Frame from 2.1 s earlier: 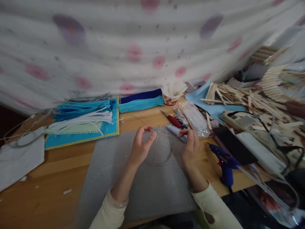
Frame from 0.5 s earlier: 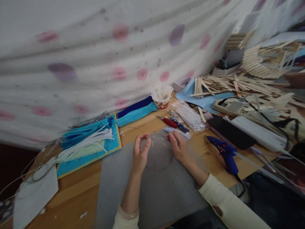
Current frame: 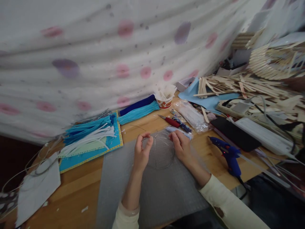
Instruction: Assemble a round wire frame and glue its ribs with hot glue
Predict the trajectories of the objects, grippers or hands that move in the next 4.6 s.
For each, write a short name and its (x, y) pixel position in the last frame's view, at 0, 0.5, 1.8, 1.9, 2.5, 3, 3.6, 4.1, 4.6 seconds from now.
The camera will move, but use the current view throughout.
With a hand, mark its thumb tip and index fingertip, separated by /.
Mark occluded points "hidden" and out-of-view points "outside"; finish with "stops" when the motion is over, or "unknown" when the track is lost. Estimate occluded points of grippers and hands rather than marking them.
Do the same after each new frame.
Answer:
round ribbed wire frame: (161, 150) (158, 150) (157, 150) (157, 150) (158, 151) (156, 155) stops
left hand: (151, 137)/(150, 134) (151, 137)/(150, 134) (151, 137)/(150, 134) (151, 137)/(151, 134) (149, 137)/(149, 134) (137, 146)/(140, 139) (149, 151)/(144, 141) (143, 142)/(146, 138) (141, 143)/(146, 139)
right hand: (173, 133)/(169, 139) (165, 141)/(156, 133) (161, 147)/(156, 134) (161, 147)/(156, 134) (171, 146)/(166, 131) (172, 136)/(166, 137) (165, 138)/(164, 131) (167, 135)/(168, 142) (167, 135)/(168, 142)

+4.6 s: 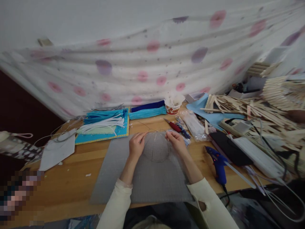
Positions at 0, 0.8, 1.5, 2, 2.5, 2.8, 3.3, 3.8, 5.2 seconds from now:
left hand: (144, 136)/(149, 133) (140, 142)/(140, 142) (140, 151)/(140, 149) (143, 154)/(144, 154) (142, 154)/(143, 155) (142, 154)/(142, 155) (141, 153)/(142, 155) (140, 153)/(142, 154) (146, 154)/(146, 155)
right hand: (167, 132)/(167, 139) (169, 131)/(167, 133) (173, 131)/(168, 136) (180, 131)/(171, 134) (187, 133)/(178, 137) (186, 133)/(177, 137) (182, 131)/(174, 137) (182, 131)/(173, 137) (170, 124)/(174, 124)

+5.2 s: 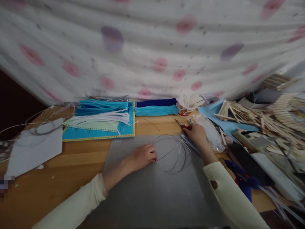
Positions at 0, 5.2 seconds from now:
red-handled pliers: (184, 128) (139, 154)
left hand: (156, 162)/(155, 162) (140, 155)/(134, 157)
right hand: (183, 128)/(189, 130) (182, 189)/(186, 168)

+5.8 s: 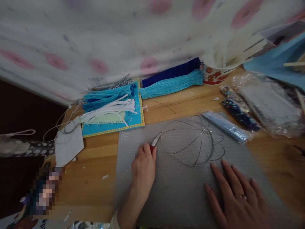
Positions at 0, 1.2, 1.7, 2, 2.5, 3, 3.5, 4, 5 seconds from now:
red-handled pliers: (152, 148) (163, 206) (198, 206) (218, 206) (251, 206) (239, 190) (237, 192) (238, 191) (241, 198)
left hand: (153, 149)/(148, 152) (161, 211)/(158, 197) (153, 152)/(154, 147) (161, 136)/(159, 137) (159, 136)/(159, 131) (160, 138)/(157, 133) outside/(239, 215) outside/(241, 215) outside/(234, 225)

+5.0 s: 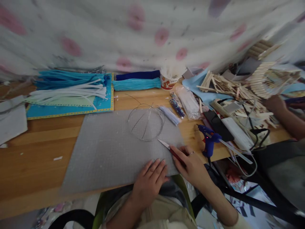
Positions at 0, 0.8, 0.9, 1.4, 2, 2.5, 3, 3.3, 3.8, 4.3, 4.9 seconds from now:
red-handled pliers: (173, 151) (172, 146) (172, 146) (172, 147) (172, 147) (172, 147) (174, 147) (173, 147) (172, 146) (172, 146) (173, 144)
left hand: (168, 178)/(168, 168) (176, 172)/(176, 162) stops
right hand: (175, 157)/(170, 146) (176, 152)/(168, 142) (175, 152)/(168, 142) (176, 151)/(169, 142) (176, 153)/(170, 143) (175, 153)/(170, 142) (177, 153)/(172, 143) (177, 154)/(171, 144) (175, 152)/(170, 142) (174, 151)/(168, 142) (176, 148)/(169, 141)

